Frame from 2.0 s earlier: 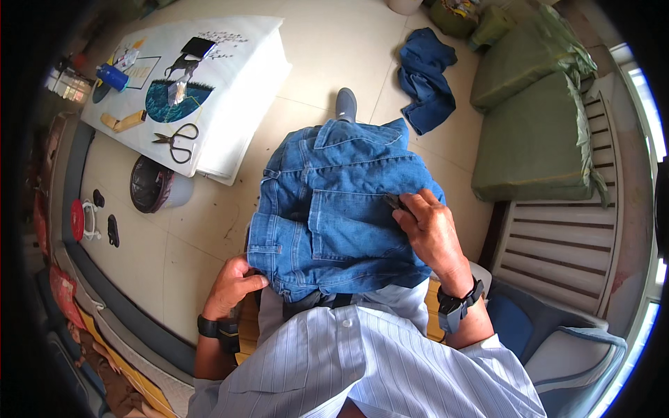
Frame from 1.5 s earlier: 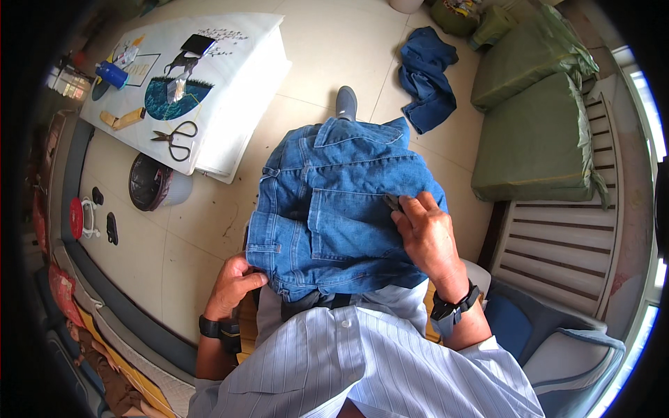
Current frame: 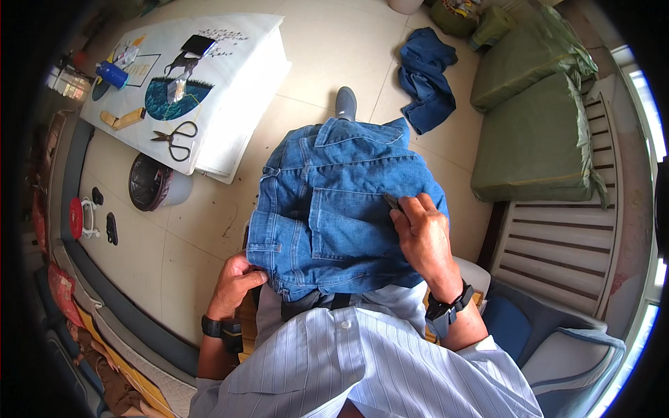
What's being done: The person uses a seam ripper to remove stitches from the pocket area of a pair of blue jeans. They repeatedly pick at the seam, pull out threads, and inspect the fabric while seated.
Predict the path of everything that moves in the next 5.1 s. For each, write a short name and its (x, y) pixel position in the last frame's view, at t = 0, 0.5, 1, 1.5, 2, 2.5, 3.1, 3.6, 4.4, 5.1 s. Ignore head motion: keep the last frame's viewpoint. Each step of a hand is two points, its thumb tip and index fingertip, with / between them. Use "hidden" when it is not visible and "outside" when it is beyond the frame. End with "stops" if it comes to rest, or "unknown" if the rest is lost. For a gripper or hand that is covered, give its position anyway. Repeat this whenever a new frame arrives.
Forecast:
small metal thread snips: (393, 202) (393, 202) (401, 204) (399, 202) (398, 202) (405, 201) (430, 218) (400, 252) (350, 248) (383, 247)
left hand: (264, 277)/(273, 255) (264, 277)/(273, 255) (264, 277)/(273, 256) (263, 276)/(273, 256) (266, 275)/(273, 256) (265, 275)/(273, 257) (261, 268)/(268, 260) (257, 264)/(266, 243) (278, 243)/(281, 223) (274, 251)/(279, 233)
right hand: (398, 215)/(402, 209) (398, 214)/(401, 207) (402, 212)/(404, 206) (400, 212)/(403, 204) (400, 211)/(404, 204) (405, 205)/(405, 203) (423, 229)/(427, 227) (382, 270)/(382, 253) (341, 267)/(340, 243) (358, 265)/(359, 248)

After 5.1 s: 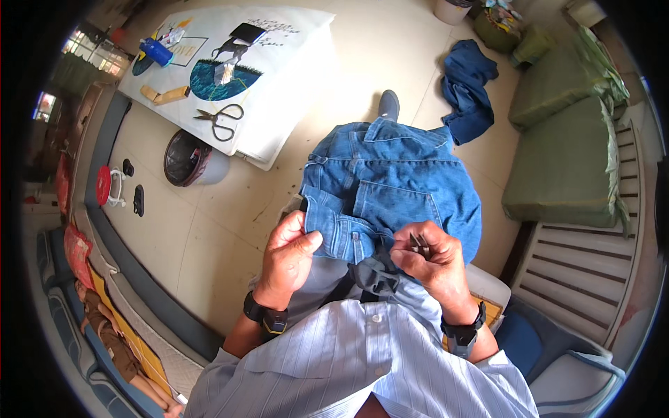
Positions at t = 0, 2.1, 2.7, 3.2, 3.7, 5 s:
small metal thread snips: (419, 245) (392, 250) stops
left hand: (313, 235)/(320, 219) (349, 242)/(354, 221) (354, 240)/(360, 226) (352, 240)/(361, 227) (352, 242)/(361, 227) (362, 249)/(366, 234)

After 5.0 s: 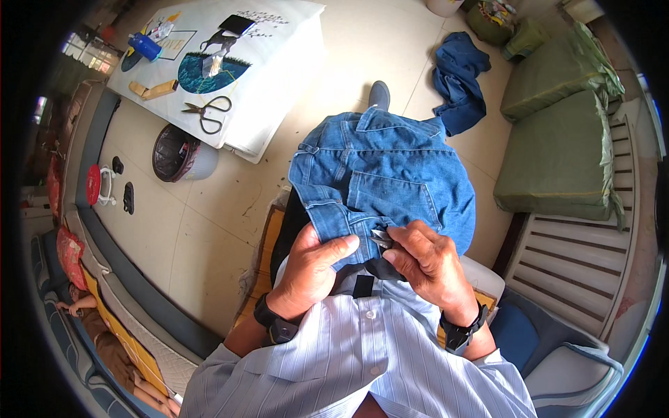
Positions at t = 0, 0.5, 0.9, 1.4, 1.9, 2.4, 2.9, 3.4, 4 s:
small metal thread snips: (383, 239) (386, 239) (387, 238) (399, 230) (389, 240) (377, 242) (382, 243) (391, 251) (391, 249)
left hand: (353, 241)/(358, 226) (356, 249)/(360, 226) (355, 246)/(359, 226) (354, 240)/(359, 224) (326, 234)/(335, 203) (330, 236)/(337, 204) (348, 237)/(351, 210) (365, 240)/(367, 220) (370, 241)/(368, 227)
right hand: (387, 257)/(391, 236) (392, 254)/(394, 236) (394, 253)/(396, 237) (400, 245)/(405, 231) (390, 256)/(395, 239) (383, 259)/(387, 239) (387, 261)/(393, 242) (392, 269)/(401, 254) (388, 266)/(399, 253)

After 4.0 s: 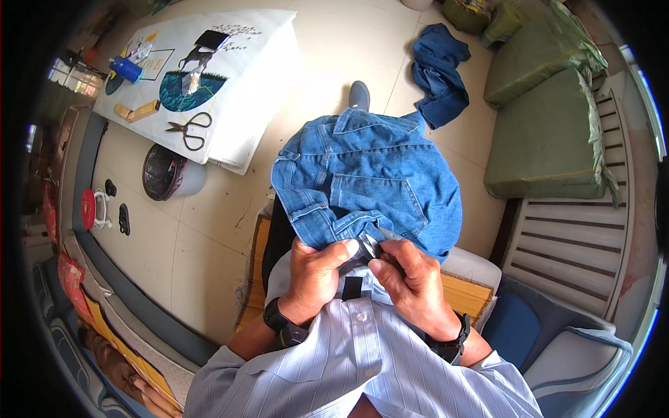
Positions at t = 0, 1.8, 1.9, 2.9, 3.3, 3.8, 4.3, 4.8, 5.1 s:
small metal thread snips: (374, 249) (386, 241) (384, 241) (386, 245) (395, 232) (384, 236) (402, 233) (385, 226) (392, 222)
left hand: (351, 243)/(348, 229) (344, 232)/(351, 216) (344, 232)/(350, 216) (344, 232)/(349, 213) (342, 236)/(341, 206) (345, 235)/(347, 210) (348, 238)/(351, 218) (347, 243)/(350, 231) (356, 234)/(358, 223)
right hand: (373, 266)/(382, 252) (385, 254)/(393, 245) (383, 255)/(392, 245) (385, 261)/(390, 249) (392, 247)/(400, 235) (382, 254)/(392, 238) (387, 249)/(399, 233) (371, 244)/(376, 222) (376, 239)/(380, 219)

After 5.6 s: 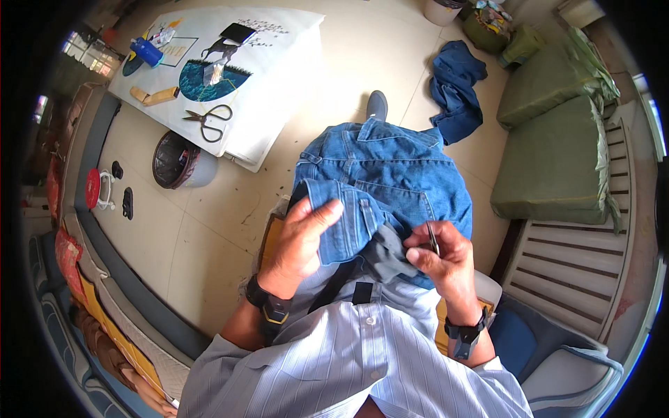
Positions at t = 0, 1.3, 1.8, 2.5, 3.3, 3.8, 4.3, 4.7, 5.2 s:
small metal thread snips: (433, 239) (457, 243) (380, 252) (420, 217) (421, 221) (415, 236) (417, 238) (421, 234) (412, 249)
left hand: (335, 203)/(347, 195) (337, 267)/(325, 244) (336, 272)/(333, 267) (325, 279)/(323, 279) (371, 237)/(378, 224) (371, 234)/(376, 222) (366, 264)/(368, 259) (372, 252)/(373, 247) (372, 257)/(371, 253)
right hand: (410, 253)/(418, 234) (446, 248)/(450, 237) (365, 260)/(372, 245) (400, 241)/(401, 226) (404, 246)/(402, 234) (389, 253)/(394, 244) (392, 256)/(395, 246) (403, 241)/(407, 227) (415, 253)/(406, 244)

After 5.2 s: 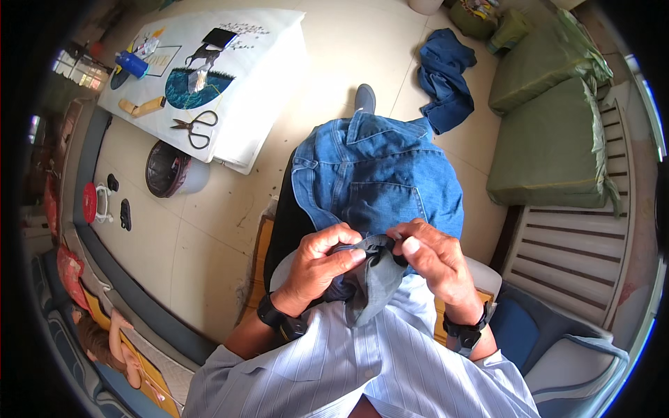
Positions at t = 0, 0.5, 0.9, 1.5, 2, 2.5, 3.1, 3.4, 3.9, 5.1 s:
small metal thread snips: (398, 245) (384, 246) (384, 247) (383, 247) (383, 247) (387, 245) (375, 245) (375, 244) (374, 242) (377, 248)
right hand: (401, 250)/(393, 240) (384, 259)/(383, 243) (383, 261)/(383, 244) (386, 258)/(385, 245) (385, 258)/(384, 244) (389, 260)/(391, 245) (378, 263)/(381, 245) (378, 260)/(381, 244) (379, 259)/(381, 245) (383, 262)/(384, 246)

